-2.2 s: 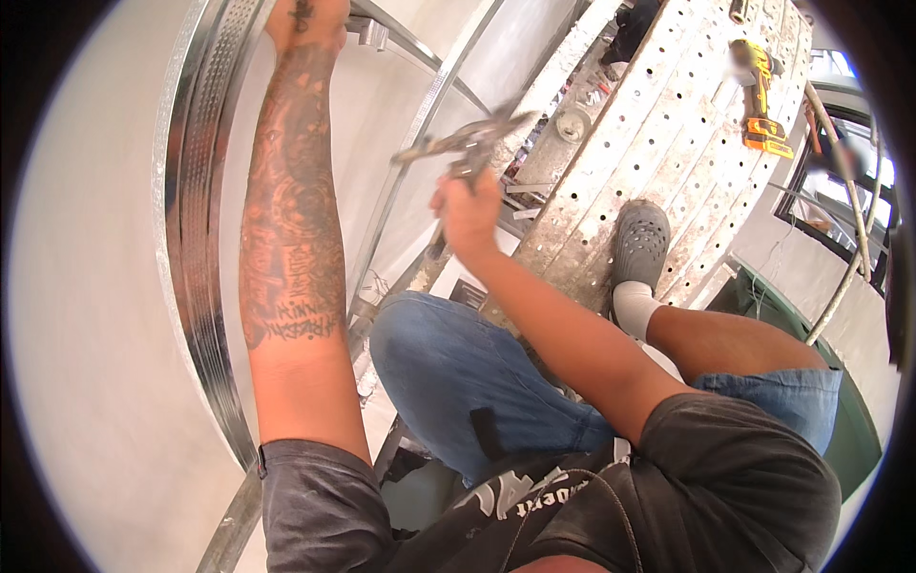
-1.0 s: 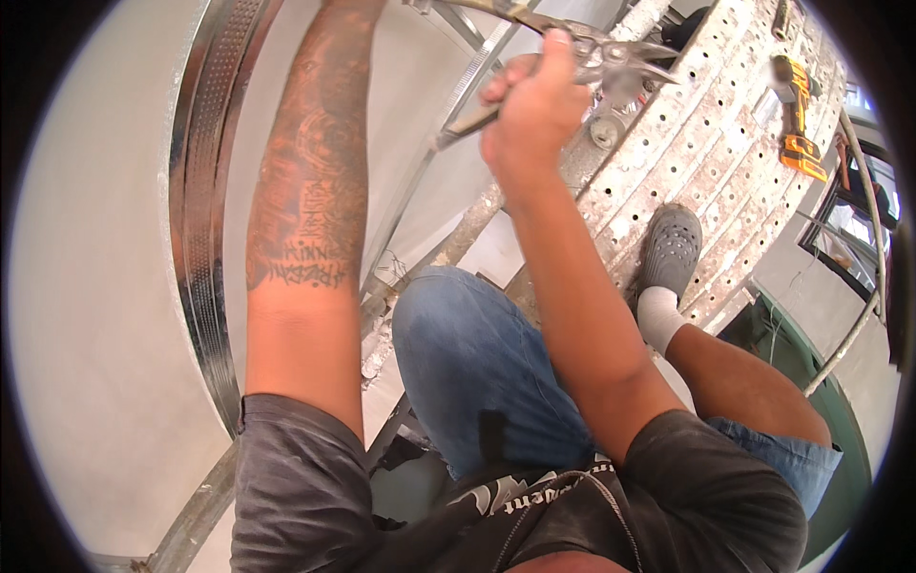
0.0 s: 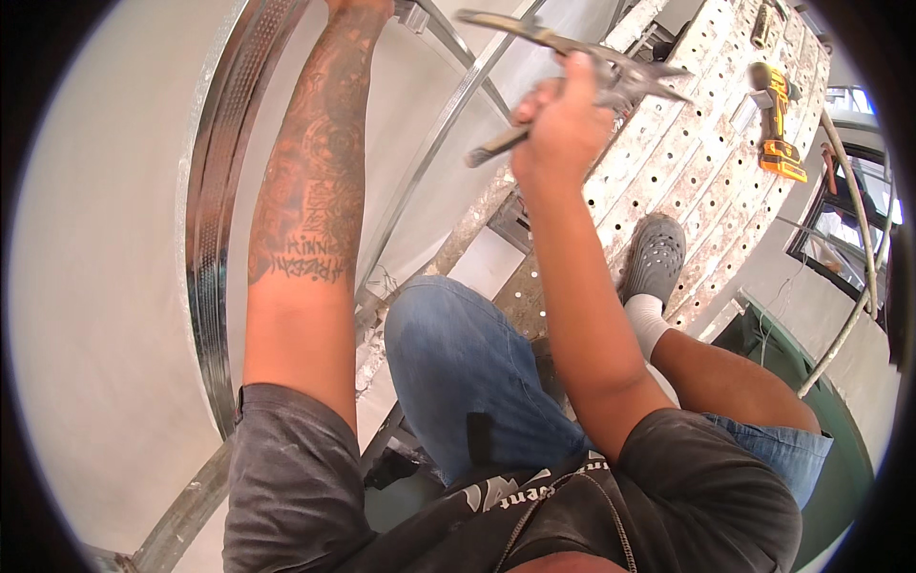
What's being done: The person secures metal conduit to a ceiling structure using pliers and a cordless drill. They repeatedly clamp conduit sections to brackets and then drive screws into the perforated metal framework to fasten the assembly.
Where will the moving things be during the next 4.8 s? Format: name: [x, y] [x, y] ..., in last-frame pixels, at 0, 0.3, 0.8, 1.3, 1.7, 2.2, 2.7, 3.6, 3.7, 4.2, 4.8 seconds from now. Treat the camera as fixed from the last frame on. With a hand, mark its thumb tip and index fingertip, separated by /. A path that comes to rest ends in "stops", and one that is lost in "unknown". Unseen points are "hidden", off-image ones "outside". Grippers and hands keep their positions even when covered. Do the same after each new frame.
metal tin snips: [594, 74] [625, 55] [729, 57] [692, 160] [671, 156] [683, 150] [684, 146] [666, 147] [668, 147] [664, 124] [675, 130]
left hand: outside outside outside/[339, 1] [643, 196]/[629, 192] [624, 193]/[612, 190] [621, 183]/[615, 189] [628, 188]/[623, 193] [618, 184]/[609, 171] [619, 183]/[611, 169] [616, 184]/[611, 164] [628, 176]/[619, 154]
right hand: [583, 54]/[549, 80] [583, 35]/[560, 57] [710, 69]/[712, 92] [684, 186]/[679, 176] [668, 185]/[667, 161] [705, 174]/[684, 171] [711, 168]/[689, 177] [698, 166]/[686, 195] [699, 164]/[686, 192] [708, 153]/[684, 154] [705, 148]/[686, 158]

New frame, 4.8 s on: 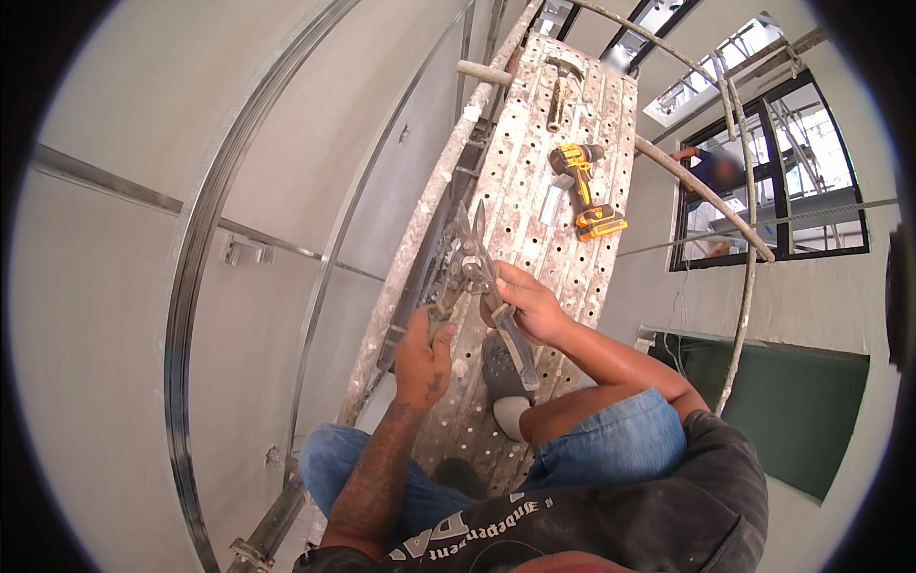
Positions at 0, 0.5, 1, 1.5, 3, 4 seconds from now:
metal tin snips: [471, 275] [472, 267] [455, 265] [455, 270] [497, 244] [497, 244]
short silver metal channel piece: [552, 202] [552, 202] [552, 202] [542, 218] [492, 267] [457, 291]
left hand: [447, 325]/[439, 309] [443, 318]/[435, 301] [435, 319]/[424, 308] [440, 319]/[430, 306] [488, 241]/[492, 251] [440, 262]/[445, 266]
right hand: [495, 280]/[485, 292] [510, 248]/[503, 252] [547, 216]/[551, 201] [565, 193]/[559, 184] [505, 293]/[499, 297] [538, 268]/[536, 255]

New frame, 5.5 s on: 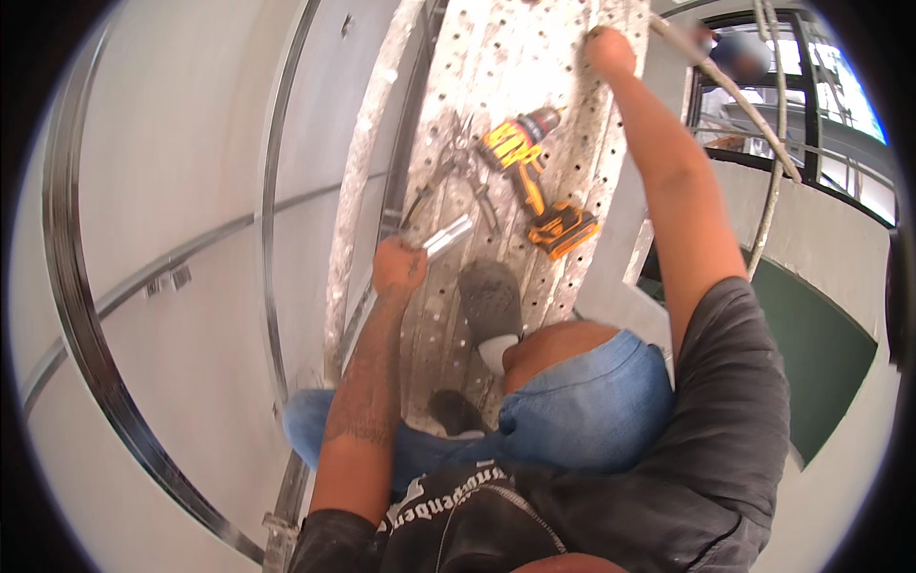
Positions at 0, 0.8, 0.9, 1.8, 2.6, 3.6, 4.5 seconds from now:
yellow cordless drill: [530, 179] [530, 179] [530, 179] [530, 171] [641, 290] [618, 297] [619, 292]
short silver metal channel piece: [442, 238] [448, 235] [446, 242] [433, 250] [518, 200] [530, 215] [565, 231]
left hand: [419, 253]/[404, 259] [427, 256]/[423, 254] [426, 263]/[423, 257] [442, 266]/[419, 263] [510, 218]/[492, 199] [519, 224]/[519, 204] [545, 236]/[550, 226]
right hand: [585, 35]/[583, 32] [561, 90]/[559, 91] [560, 90]/[558, 94] [507, 169]/[550, 130] [617, 302]/[630, 281] [599, 312]/[607, 284] [606, 302]/[605, 282]

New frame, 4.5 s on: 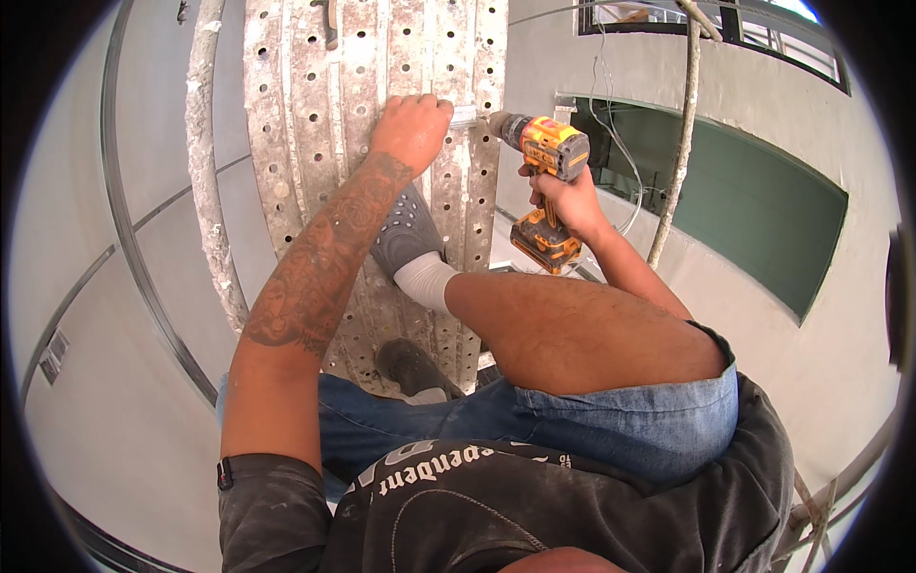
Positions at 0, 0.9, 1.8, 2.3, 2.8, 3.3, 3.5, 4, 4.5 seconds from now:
yellow cordless drill: [548, 165] [553, 135] [553, 137] [554, 134] [555, 135] [555, 136] [542, 144] [546, 138] [553, 133]
right hand: [536, 180]/[528, 158] [535, 151]/[532, 141] [538, 153]/[535, 141] [542, 152]/[539, 139] [540, 153]/[536, 136] [541, 157]/[527, 135] [537, 160]/[532, 147] [542, 157]/[538, 145] [545, 154]/[539, 137]

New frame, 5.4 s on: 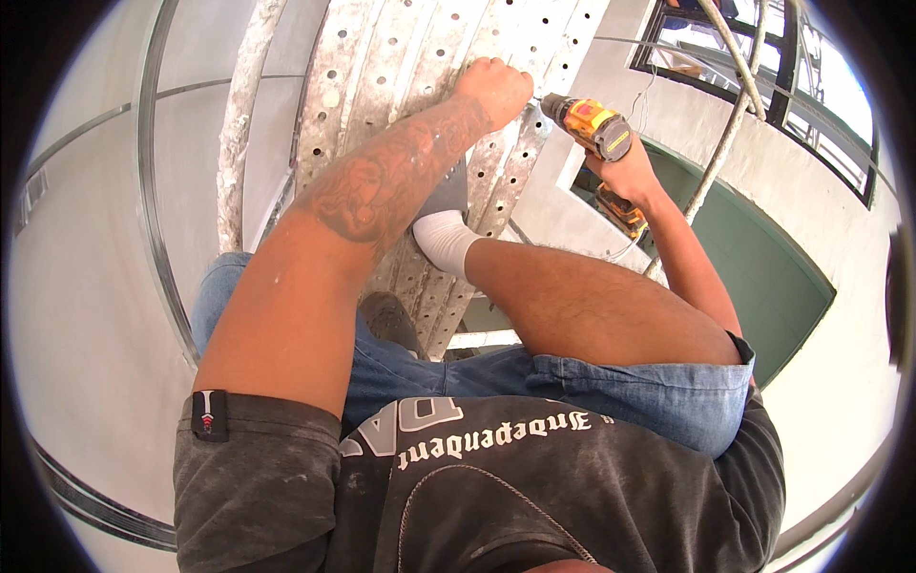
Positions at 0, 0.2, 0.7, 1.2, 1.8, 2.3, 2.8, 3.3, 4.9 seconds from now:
yellow cordless drill: [598, 140] [601, 138] [603, 138] [602, 138] [602, 137] [604, 135] [605, 134] [605, 135] [611, 162]
right hand: [590, 153]/[588, 135] [591, 154]/[589, 135] [594, 153]/[590, 130] [593, 150]/[591, 134] [594, 150]/[592, 133] [596, 148]/[595, 133] [588, 147]/[586, 131] [583, 145]/[587, 132] [588, 163]/[590, 156]

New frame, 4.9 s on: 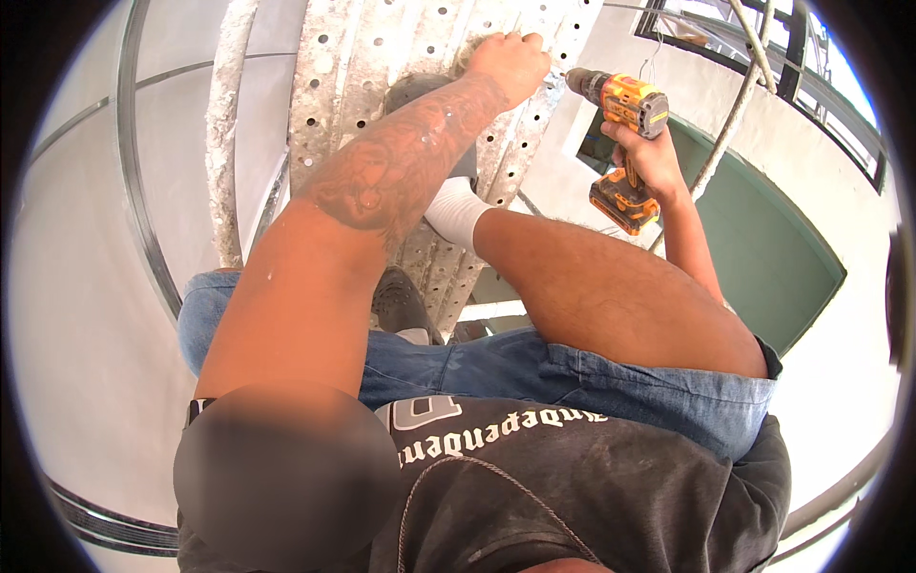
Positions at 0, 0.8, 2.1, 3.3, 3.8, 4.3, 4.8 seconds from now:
left hand: [525, 68]/[534, 62] [527, 62]/[530, 59] [529, 61]/[530, 56] [518, 64]/[526, 56] [510, 58]/[518, 51] [526, 61]/[530, 57] [525, 55]/[531, 51]

